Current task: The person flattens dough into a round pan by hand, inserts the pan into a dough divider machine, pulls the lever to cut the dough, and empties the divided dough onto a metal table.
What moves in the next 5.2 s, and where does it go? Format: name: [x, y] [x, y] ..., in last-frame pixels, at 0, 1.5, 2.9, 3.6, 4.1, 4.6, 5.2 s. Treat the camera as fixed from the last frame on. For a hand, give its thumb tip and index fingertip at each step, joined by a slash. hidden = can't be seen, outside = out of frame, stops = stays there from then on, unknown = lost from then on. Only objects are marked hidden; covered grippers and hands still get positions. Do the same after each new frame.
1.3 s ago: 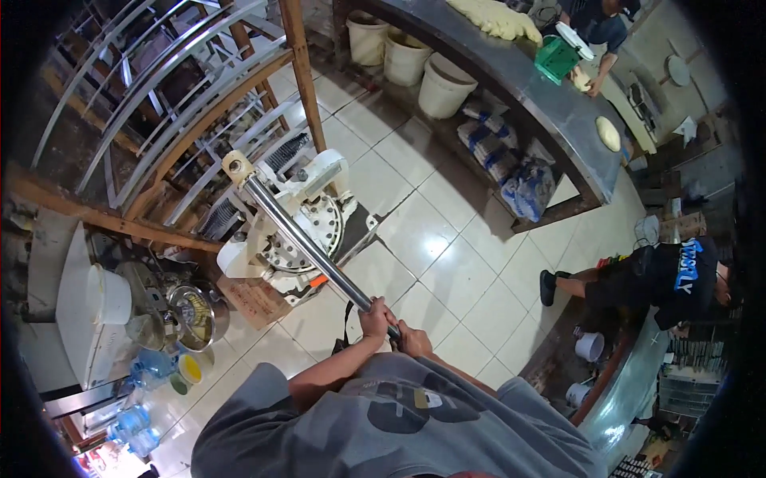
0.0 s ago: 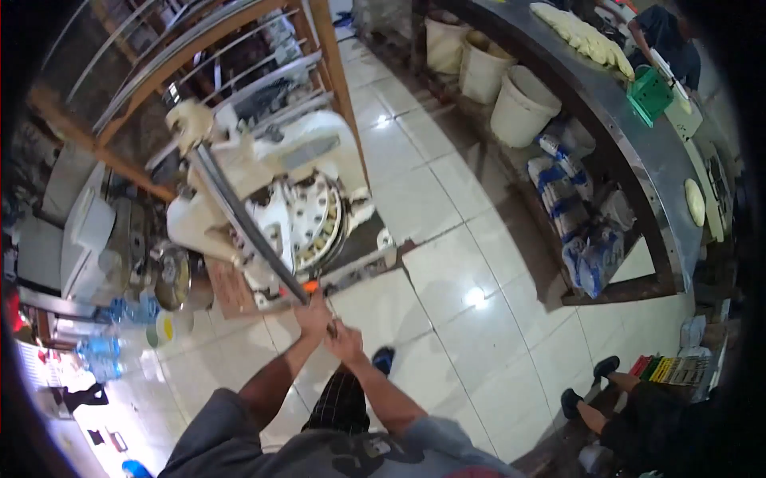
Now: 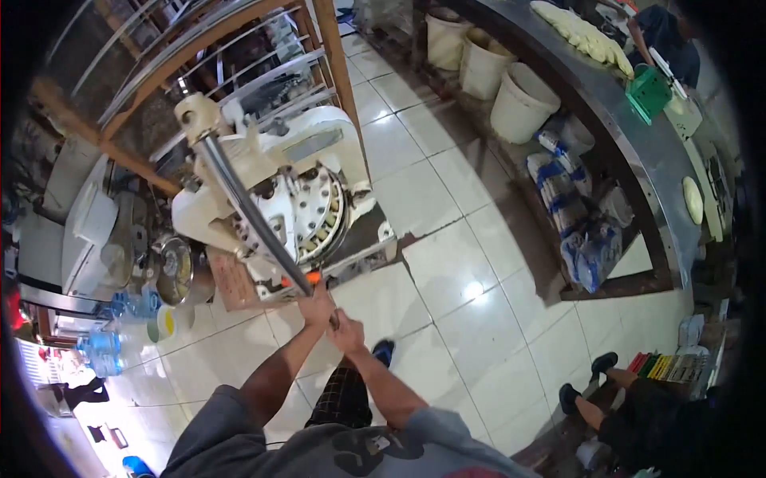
round metal pan with orange handle: [305, 229] [305, 229] [368, 385] hidden hidden hidden hidden
round portion of pale dough: hidden hidden [356, 357] outside hidden hidden hidden
right hand: [320, 324]/[327, 317] [319, 318]/[326, 325] [367, 403]/[365, 411] outside unknown

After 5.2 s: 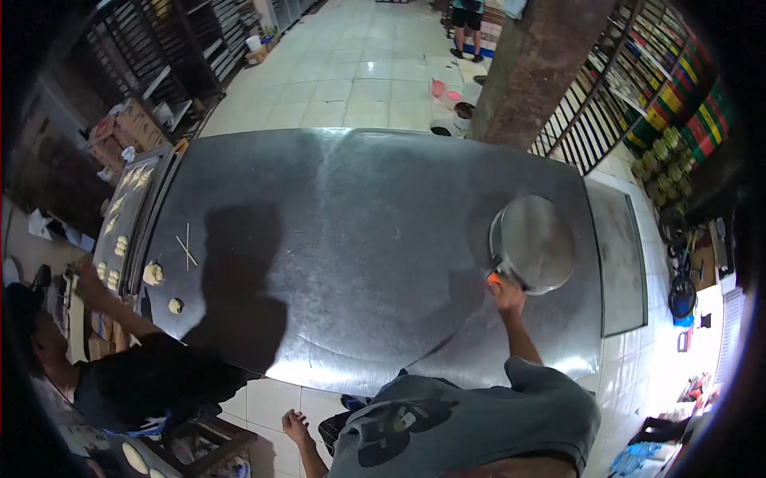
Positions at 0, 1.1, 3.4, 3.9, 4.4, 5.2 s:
round metal pan with orange handle: [533, 245] [600, 262] outside outside outside outside
left hand: [290, 412]/[293, 411] [315, 425]/[318, 425] outside outside outside outside
right hand: [494, 285]/[498, 280] [617, 282]/[632, 279] outside outside outside outside

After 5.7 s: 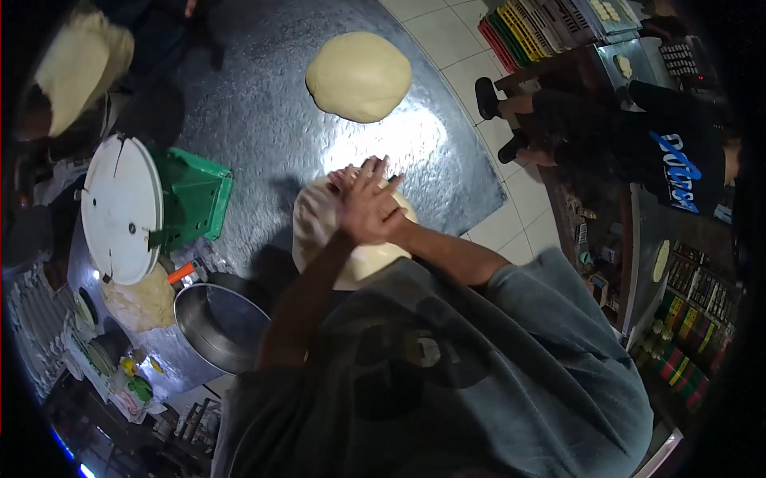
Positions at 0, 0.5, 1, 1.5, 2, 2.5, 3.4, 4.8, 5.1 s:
round metal pan with orange handle: [224, 323] [224, 323] [224, 323] [224, 323] [224, 323] [224, 323] [224, 323] [248, 287] [283, 313]
round portion of pale dough: [352, 231] [360, 224] [361, 229] [357, 237] [356, 236] [355, 230] [377, 254] [248, 295] [281, 329]
left hand: [375, 199]/[372, 165] [437, 223]/[441, 186] [432, 264]/[424, 230] [395, 251]/[383, 226] [340, 235]/[327, 215] [341, 227]/[318, 199] [368, 305]/[366, 298] [259, 358]/[251, 363] [292, 363]/[289, 352]

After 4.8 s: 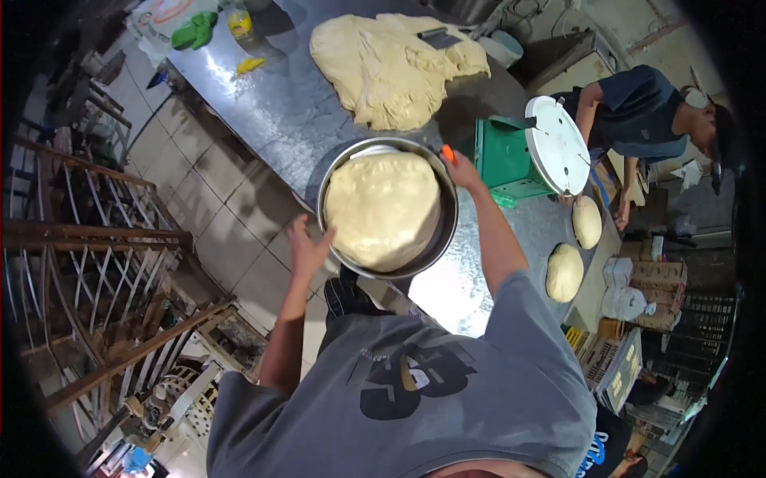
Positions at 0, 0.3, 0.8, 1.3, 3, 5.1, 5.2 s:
round metal pan with orange handle: [388, 208] [363, 254] [350, 376] [282, 415] [210, 401] stops
steel lever of the dough divider: hidden hidden hidden hidden outside [185, 413] [184, 414]
round portion of pale dough: [382, 209] [359, 253] [346, 371] [286, 406] hidden hidden hidden
left hand: [327, 232]/[305, 219] [310, 272]/[313, 263] [317, 403]/[316, 398] [274, 424]/[270, 419] [229, 477]/[232, 475] [231, 423]/[234, 426] [233, 421]/[237, 425]
right hand: [440, 155]/[443, 156] [440, 243]/[440, 247] [400, 329]/[401, 329] [320, 379]/[323, 380] outside [248, 430]/[250, 427] [251, 430]/[253, 427]

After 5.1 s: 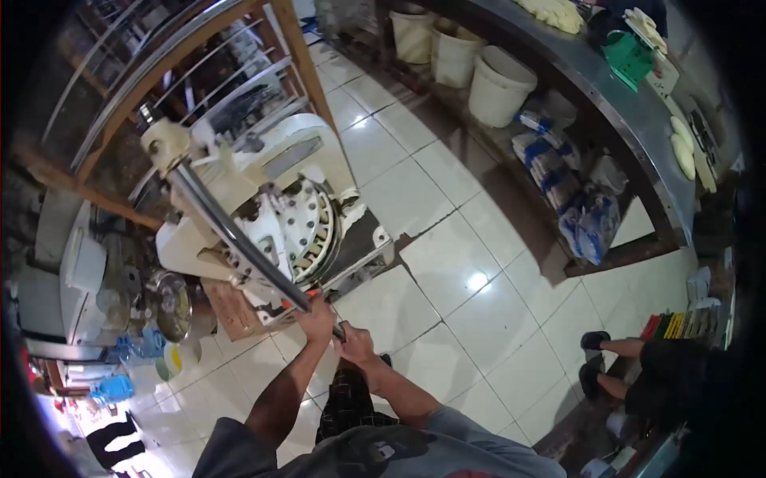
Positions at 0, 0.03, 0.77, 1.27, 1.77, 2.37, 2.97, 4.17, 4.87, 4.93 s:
round metal pan with orange handle: [299, 245] [299, 245] [299, 245] [299, 245] [287, 275] [293, 268] [428, 461] hidden hidden hidden
steel lever of the dough divider: [242, 246] [240, 248] [306, 235] [38, 146] [90, 64] [109, 67] hidden hidden hidden hidden
round portion of pale dough: hidden hidden hidden hidden hidden [312, 282] [430, 464] hidden hidden hidden
left hand: [317, 290]/[317, 301] [321, 290]/[322, 301] [363, 322]/[360, 328] unknown
right hand: [330, 328]/[337, 322] [334, 330]/[341, 325] [347, 348]/[359, 334] unknown

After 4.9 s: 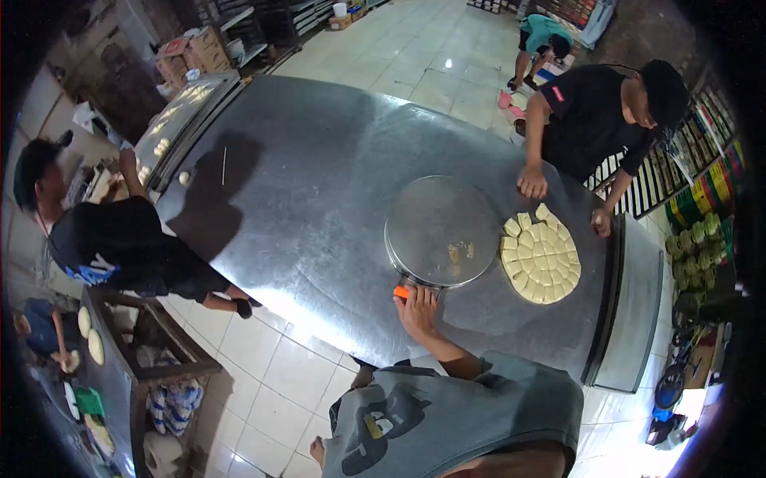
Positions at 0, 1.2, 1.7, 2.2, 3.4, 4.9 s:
round metal pan with orange handle: [443, 232] [422, 190] [200, 386] [144, 396] [135, 447] [114, 437]
round portion of pale dough: [96, 347] [96, 347] [96, 347] [96, 347] [96, 347] [85, 411]
left hand: [308, 424]/[311, 426] [303, 446]/[307, 447] [216, 421]/[221, 415] [144, 443]/[142, 429] [141, 469]/[144, 469] [133, 445]/[137, 447]
right hand: [398, 299]/[408, 287] [441, 187]/[444, 172] [215, 339]/[187, 317] [139, 366]/[141, 357] [115, 382]/[117, 377] [87, 409]/[88, 406]

